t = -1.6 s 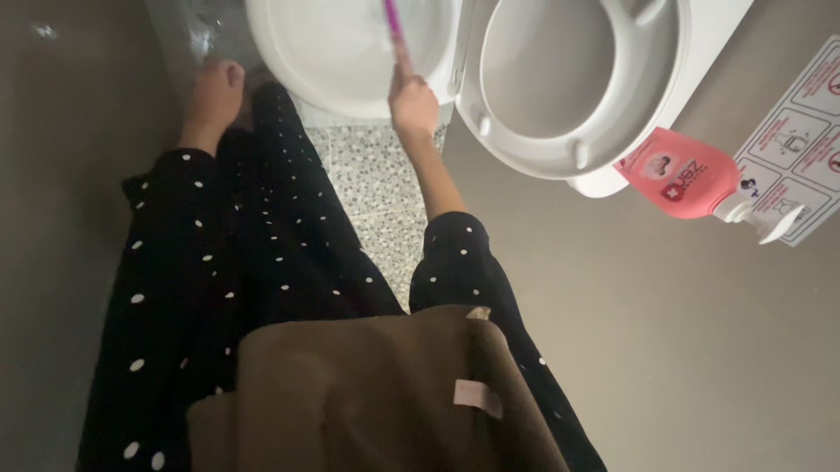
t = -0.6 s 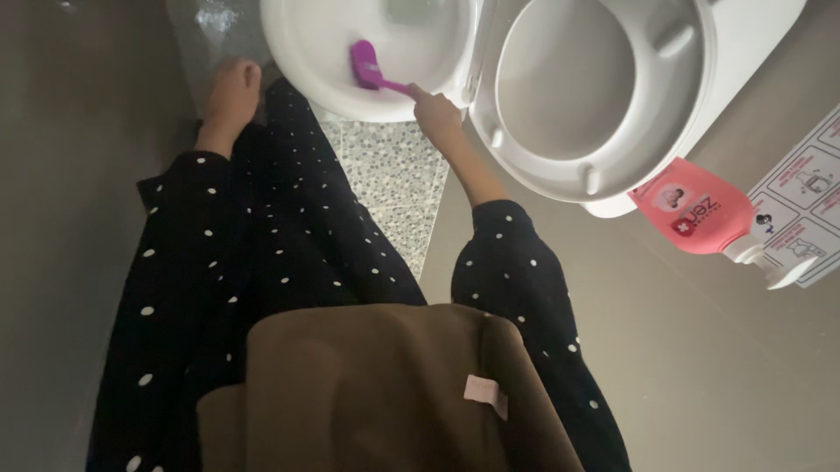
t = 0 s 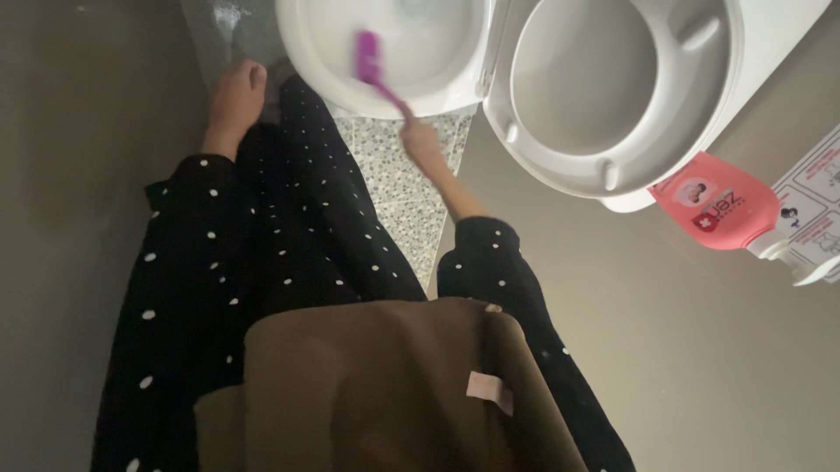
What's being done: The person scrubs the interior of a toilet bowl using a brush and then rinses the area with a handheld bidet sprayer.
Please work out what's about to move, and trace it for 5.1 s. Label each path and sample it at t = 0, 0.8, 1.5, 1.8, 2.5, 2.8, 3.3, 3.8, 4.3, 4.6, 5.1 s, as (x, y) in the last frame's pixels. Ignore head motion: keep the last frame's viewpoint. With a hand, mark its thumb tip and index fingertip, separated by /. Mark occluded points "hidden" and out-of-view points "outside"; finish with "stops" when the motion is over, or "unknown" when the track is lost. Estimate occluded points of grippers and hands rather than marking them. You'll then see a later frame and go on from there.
purple toilet brush: (390, 96) (434, 78) (450, 58) (457, 54) (441, 66) (401, 92) (344, 73) (379, 62) (356, 40) (376, 17) (406, 18)
left hand: (259, 66)/(257, 66) (255, 79)/(252, 82) (251, 82)/(248, 80) (252, 87)/(249, 90) (264, 81)/(263, 85) (256, 84)/(254, 86) (258, 78)/(257, 82) (251, 69)/(248, 71) (250, 61)/(247, 64) (248, 67)/(246, 70) (240, 75)/(237, 78)
right hand: (408, 126)/(406, 94) (458, 98)/(441, 76) (451, 97)/(448, 67) (469, 86)/(463, 59) (453, 96)/(444, 71) (417, 126)/(405, 90) (362, 129)/(363, 88) (367, 102)/(385, 64) (335, 68)/(364, 30) (357, 51)/(387, 18) (376, 32)/(406, 8)

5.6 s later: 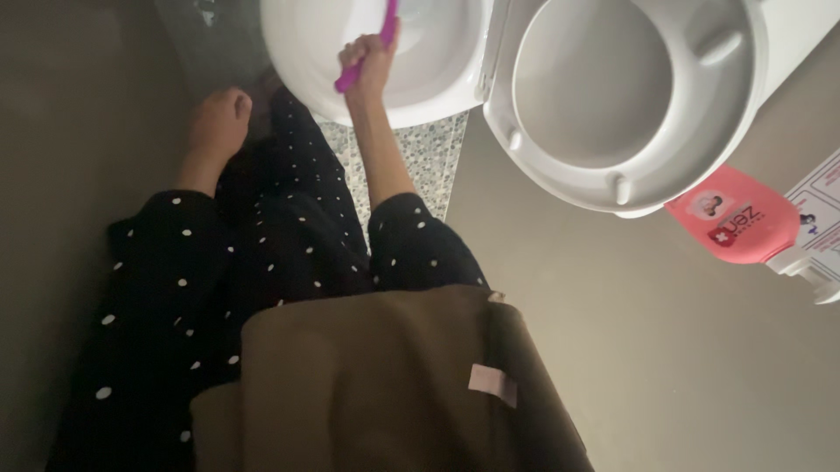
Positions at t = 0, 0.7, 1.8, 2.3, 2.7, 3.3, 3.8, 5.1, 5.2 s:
purple toilet brush: (390, 21) (360, 74) (386, 94) (434, 59) (434, 72) (416, 53) (415, 70) (383, 106) (396, 104)
left hand: (244, 99)/(243, 103) (262, 87)/(259, 87) (257, 98)/(256, 103) (244, 109)/(242, 114) (253, 106)/(251, 113) (250, 107)/(248, 112) (247, 102)/(243, 104) (254, 105)/(252, 107) (254, 109)/(253, 113)
right hand: (374, 43)/(402, 22) (352, 105)/(369, 65) (412, 113)/(398, 106) (429, 96)/(428, 74) (421, 103)/(434, 78) (401, 96)/(419, 72) (395, 90)/(411, 78) (412, 133)/(413, 116) (411, 136)/(412, 121)

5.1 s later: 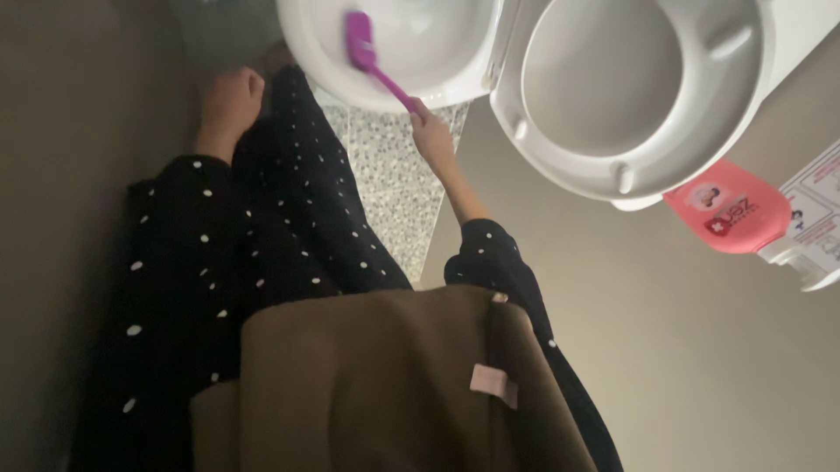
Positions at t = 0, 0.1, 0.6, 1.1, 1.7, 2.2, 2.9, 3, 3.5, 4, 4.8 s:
purple toilet brush: (390, 84) (403, 82) (395, 51) (409, 59) (404, 59) (444, 50) (421, 60) (416, 38) (394, 38) (369, 69) (421, 75)
left hand: (258, 77)/(255, 79) (258, 81)/(257, 85) (262, 80)/(259, 83) (259, 89)/(255, 91) (253, 85)/(249, 88) (241, 86)/(236, 88) (252, 83)/(249, 86) (250, 83)/(247, 86) (252, 84)/(247, 86) (256, 76)/(253, 79) (260, 82)/(255, 84)
right hand: (419, 113)/(421, 96) (417, 116)/(419, 101) (405, 85)/(411, 66) (409, 80)/(414, 65) (410, 83)/(400, 79) (441, 87)/(449, 81) (426, 64)/(423, 63) (433, 55)/(423, 59) (394, 60)/(400, 47) (375, 104)/(383, 82) (427, 101)/(432, 81)

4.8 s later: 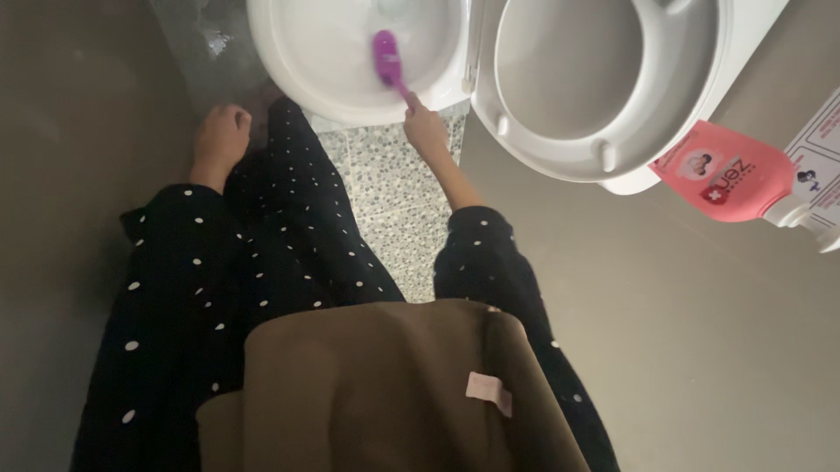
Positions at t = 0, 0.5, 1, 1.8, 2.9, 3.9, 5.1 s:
purple toilet brush: (399, 85) (419, 53) (409, 20) outside (385, 6) outside (363, 61)
left hand: (246, 113)/(242, 116) (243, 120)/(240, 123) (237, 118)/(238, 122) (239, 99)/(239, 101) (230, 103)/(227, 104) (219, 101)/(218, 105) (238, 105)/(237, 107)
right hand: (408, 108)/(410, 89) (441, 79)/(437, 54) (432, 36)/(427, 47) outside (362, 40)/(364, 42) (405, 4)/(410, 12) (370, 100)/(360, 120)

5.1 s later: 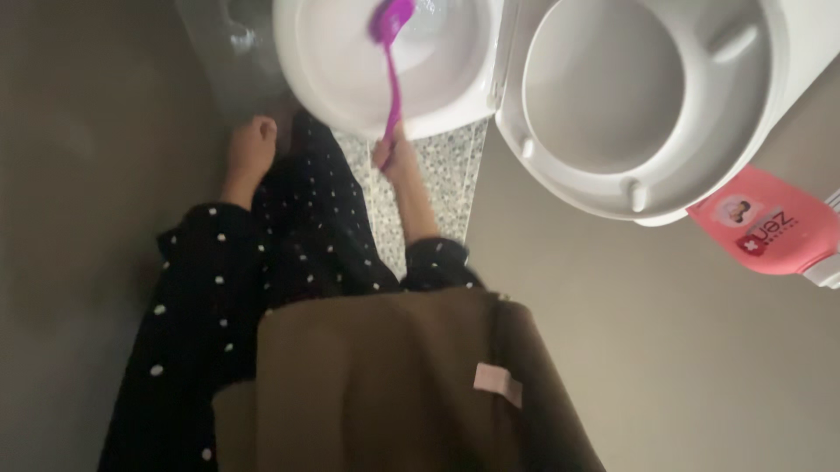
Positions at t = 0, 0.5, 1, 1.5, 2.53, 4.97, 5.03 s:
purple toilet brush: (394, 84) (343, 100) (365, 104) (340, 101) (340, 96) (338, 68) (337, 68)
handheld bidet sprayer: hidden hidden hidden hidden (757, 89) hidden outside
left hand: (270, 122)/(269, 124) (282, 120)/(281, 120) (322, 129)/(324, 141) (341, 126)/(335, 138) (340, 120)/(326, 125) (334, 92)/(320, 100) (334, 92)/(321, 100)
right hand: (398, 121)/(387, 140) (363, 141)/(352, 152) (364, 140)/(350, 161) (429, 165)/(429, 151) (742, 103)/(751, 98) unknown

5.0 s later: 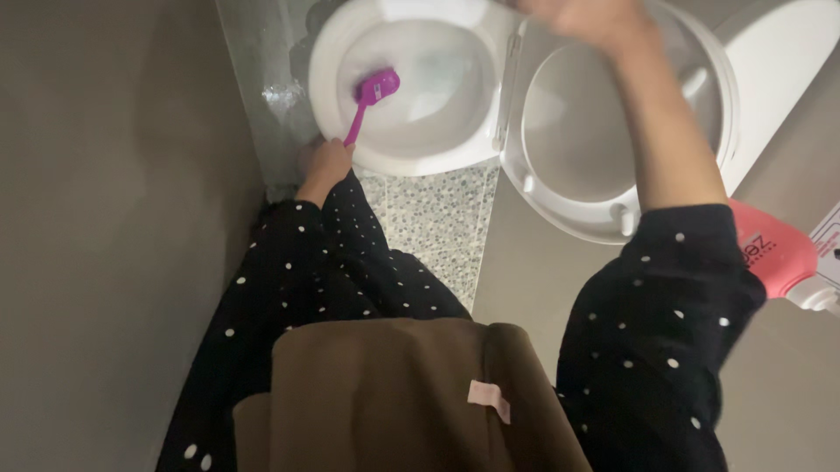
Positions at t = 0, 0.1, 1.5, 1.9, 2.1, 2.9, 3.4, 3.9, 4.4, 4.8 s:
handheld bidet sprayer: hidden (488, 28) (409, 77) (431, 74) (430, 77) (432, 79) (427, 59) (431, 77) (445, 93) (439, 85)

